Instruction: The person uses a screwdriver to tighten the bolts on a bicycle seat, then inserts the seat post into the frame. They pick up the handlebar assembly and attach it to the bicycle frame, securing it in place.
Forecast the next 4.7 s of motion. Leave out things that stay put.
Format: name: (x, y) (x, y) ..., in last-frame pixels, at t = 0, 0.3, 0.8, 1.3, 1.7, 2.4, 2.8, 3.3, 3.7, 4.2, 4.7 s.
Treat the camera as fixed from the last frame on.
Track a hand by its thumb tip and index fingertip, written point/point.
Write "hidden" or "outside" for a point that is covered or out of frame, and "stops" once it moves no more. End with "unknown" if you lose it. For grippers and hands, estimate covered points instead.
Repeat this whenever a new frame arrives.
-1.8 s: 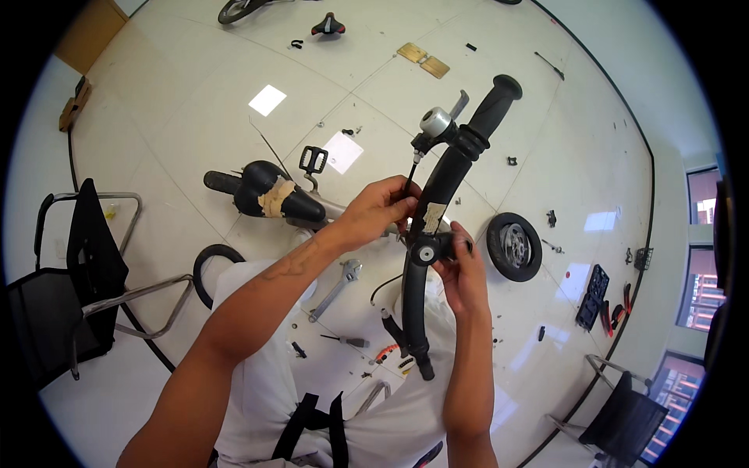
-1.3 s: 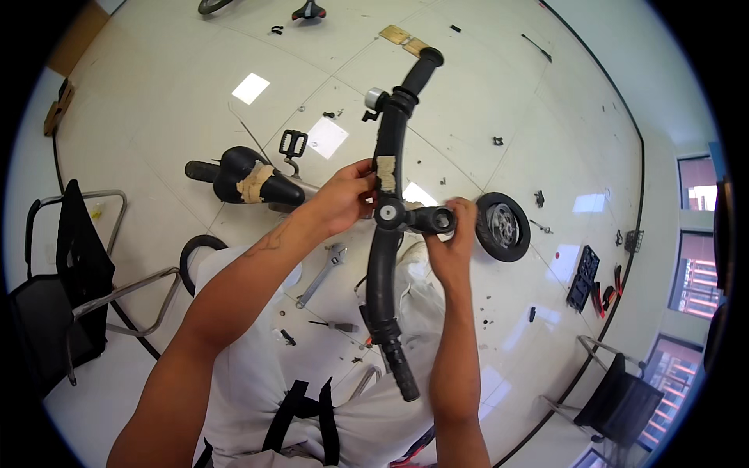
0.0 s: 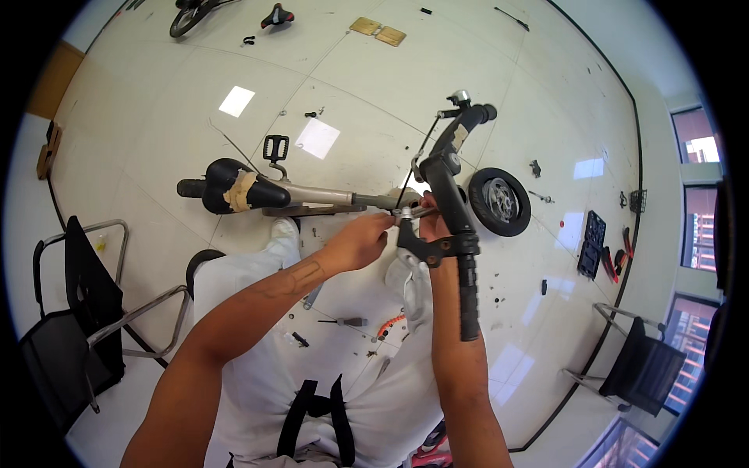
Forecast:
black handlebar assembly: (438, 173) (437, 172) (415, 163) (390, 175) (380, 165) (412, 187) (412, 205) (409, 195) (401, 201) (380, 216) (390, 189)
left hand: (381, 237)/(395, 228) (383, 244)/(398, 232) (380, 232)/(378, 210) (381, 206)/(389, 198) (377, 201)/(386, 193) (392, 219)/(397, 229) (361, 220)/(368, 217) (358, 207)/(355, 196) (304, 236)/(314, 223) (345, 255)/(334, 246) (365, 227)/(357, 232)
right hand: (436, 191)/(438, 190) (432, 197)/(433, 190) (415, 188)/(411, 192) (398, 195)/(393, 190) (413, 197)/(397, 173) (435, 180)/(407, 184) (426, 176)/(404, 189) (409, 192)/(395, 194) (403, 195)/(395, 196) (388, 206)/(379, 207) (434, 188)/(443, 185)

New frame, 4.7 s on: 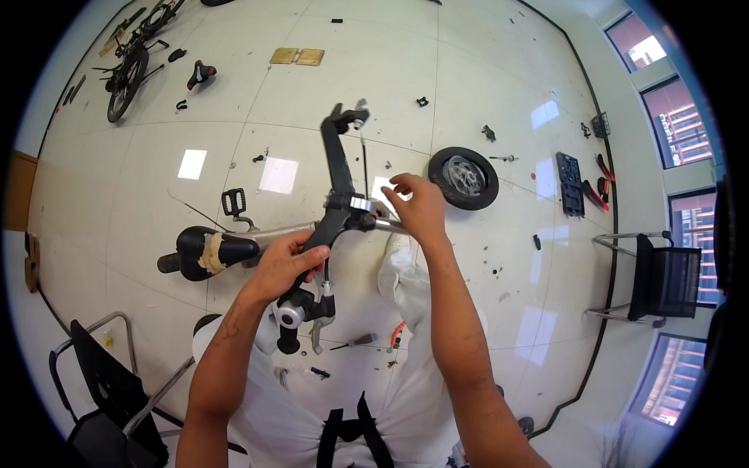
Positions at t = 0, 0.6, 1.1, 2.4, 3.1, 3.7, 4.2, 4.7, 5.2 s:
black handlebar assembly: (341, 207) (318, 199) (320, 203) (428, 207) (415, 209) (412, 211) (398, 214) stops
small silver bicycle frame with torn saddle: (279, 235) (275, 236) (278, 237) (274, 239) (287, 237) (293, 235) stops
left hand: (328, 251)/(324, 258) (319, 244)/(311, 253) (327, 252)/(315, 254) (355, 209)/(350, 188) (361, 245)/(370, 217) (355, 259)/(364, 215) (347, 254)/(355, 212) (349, 258)/(351, 210) (352, 261)/(355, 211)
right hand: (387, 190)/(395, 184) (393, 211)/(383, 199) (387, 228)/(366, 210) (412, 192)/(428, 168) (406, 190)/(417, 187) (409, 198)/(417, 187) (402, 208)/(410, 203) (396, 203)/(408, 202) (382, 208)/(404, 186)

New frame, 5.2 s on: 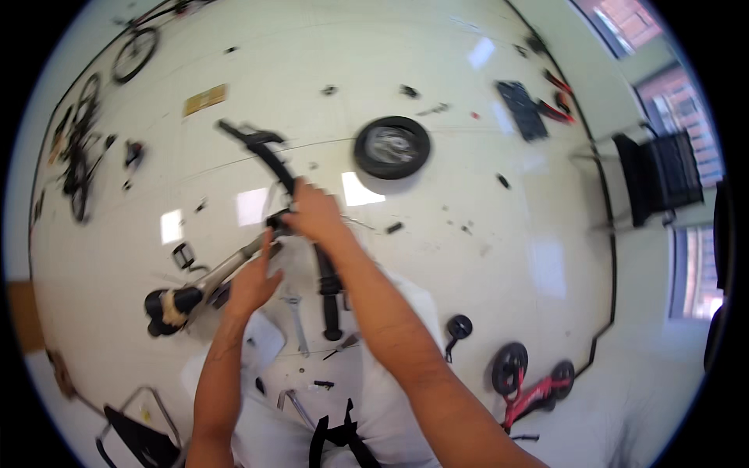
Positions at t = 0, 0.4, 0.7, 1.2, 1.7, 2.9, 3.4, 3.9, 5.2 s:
black handlebar assembly: (307, 215) (380, 213) (385, 192) (378, 195) (357, 222) (346, 247) (352, 230) (344, 212) (344, 212)
small silver bicycle frame with torn saddle: (222, 274) (253, 271) (255, 261) (244, 258) (237, 262) (258, 239) (233, 271) (244, 258) (244, 258)
short black handlebar grip: (394, 227) (394, 227) (394, 227) (394, 227) (394, 227) (394, 227) (394, 227) (394, 227) (348, 206)
left hand: (280, 278)/(264, 230) (331, 272)/(333, 243) (332, 272)/(333, 262) (317, 273)/(317, 266) (296, 260)/(295, 236) (295, 195)/(310, 180) (307, 275)/(314, 240) (302, 294)/(307, 262) (323, 284)/(325, 263)
right hand: (287, 218)/(303, 189) (367, 219)/(384, 182) (377, 208)/(394, 175) (363, 201)/(387, 182) (332, 221)/(363, 196) (291, 181)/(322, 164) (313, 188)/(333, 177) (439, 187)/(436, 188) (349, 215)/(352, 196)

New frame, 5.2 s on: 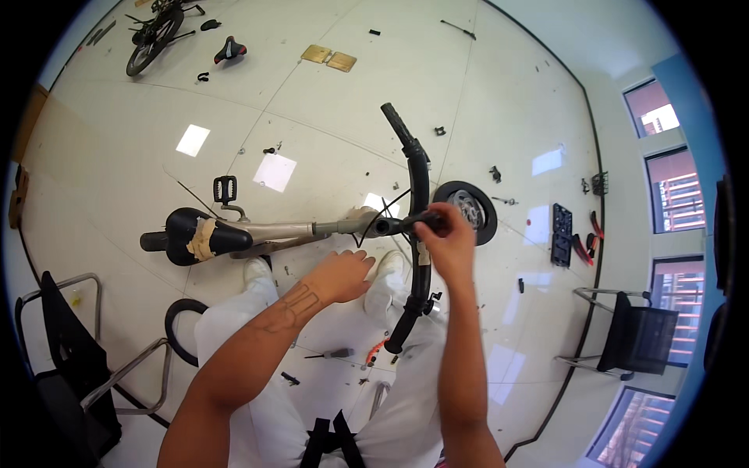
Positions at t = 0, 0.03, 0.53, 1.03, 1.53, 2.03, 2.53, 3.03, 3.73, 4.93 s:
short black handlebar grip: (424, 218) (414, 218) (386, 232) (392, 231) (387, 225) (383, 226) (450, 202) (440, 198) (433, 193) (438, 202)
left hand: (364, 287)/(369, 266) (364, 286)/(369, 262) (368, 282)/(372, 255) (366, 287)/(364, 267) (354, 280)/(353, 261) (349, 287)/(349, 266) (344, 284)/(343, 263) (343, 280)/(341, 260) (339, 274)/(334, 255) (317, 275)/(307, 255)
right hand: (427, 227)/(434, 210) (416, 228)/(425, 211) (389, 240)/(389, 226) (380, 231)/(396, 231) (376, 227)/(392, 227) (375, 227)/(384, 222) (441, 198)/(456, 189) (432, 200)/(445, 184) (420, 201)/(439, 186) (437, 205)/(444, 193)

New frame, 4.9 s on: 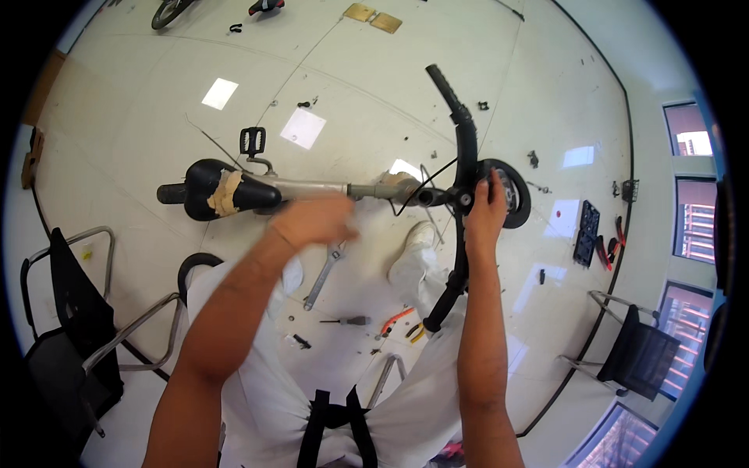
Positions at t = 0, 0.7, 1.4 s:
black handlebar assembly: (466, 198) (445, 171) (455, 168)
small silver bicycle frame with torn saddle: (307, 188) (296, 177) (297, 174)
left hand: (350, 240)/(341, 216) (256, 170)/(256, 159) (256, 164)/(252, 151)

